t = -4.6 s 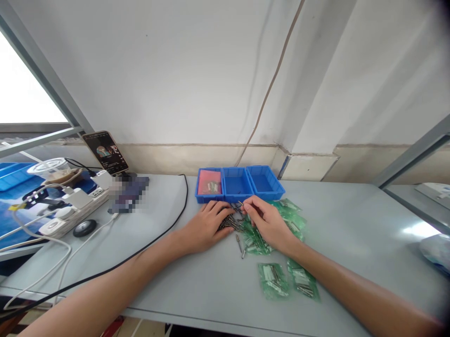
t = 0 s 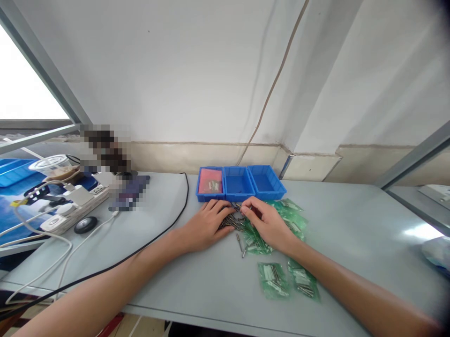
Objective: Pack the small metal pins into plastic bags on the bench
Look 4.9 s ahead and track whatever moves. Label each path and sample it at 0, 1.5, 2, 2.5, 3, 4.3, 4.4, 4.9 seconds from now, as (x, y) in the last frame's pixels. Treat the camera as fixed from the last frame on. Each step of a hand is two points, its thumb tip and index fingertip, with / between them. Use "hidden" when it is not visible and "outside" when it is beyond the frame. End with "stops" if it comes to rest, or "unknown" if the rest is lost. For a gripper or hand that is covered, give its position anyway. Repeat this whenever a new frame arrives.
small metal pin: (240, 206) (237, 210) (235, 216) (235, 222) (235, 224) (244, 200) stops
right hand: (243, 206)/(243, 213) (240, 211)/(243, 221) (239, 216)/(239, 223) (237, 222)/(238, 225) (241, 226)/(240, 228) (250, 201)/(245, 204) (251, 199)/(246, 204) (248, 202)/(248, 206)

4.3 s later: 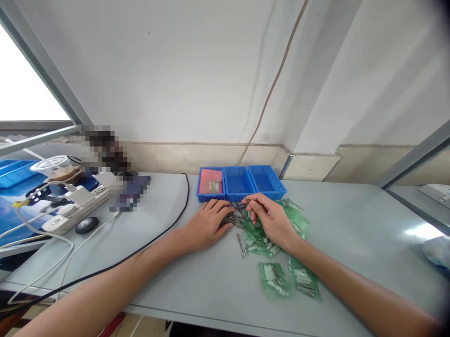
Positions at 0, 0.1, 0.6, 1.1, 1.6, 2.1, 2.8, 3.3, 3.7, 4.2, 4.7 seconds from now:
small metal pin: (245, 200) (247, 200) (245, 202) (246, 199) (249, 185) hidden hidden hidden hidden hidden hidden
small metal pin: hidden hidden hidden hidden hidden hidden (236, 220) (239, 215) (246, 202) (249, 202) (249, 201)
long metal pin: (240, 242) (240, 242) (240, 242) (240, 242) (240, 242) (240, 242) (240, 242) (236, 248) (237, 262) (253, 270) (258, 269)
right hand: (251, 201)/(245, 204) (252, 199)/(246, 204) (248, 202)/(248, 206) (250, 199)/(248, 201) (252, 200)/(246, 194) (248, 204)/(243, 190) (241, 218)/(239, 221) (244, 216)/(244, 221) (251, 204)/(243, 203) (257, 200)/(247, 205) (253, 201)/(251, 203)

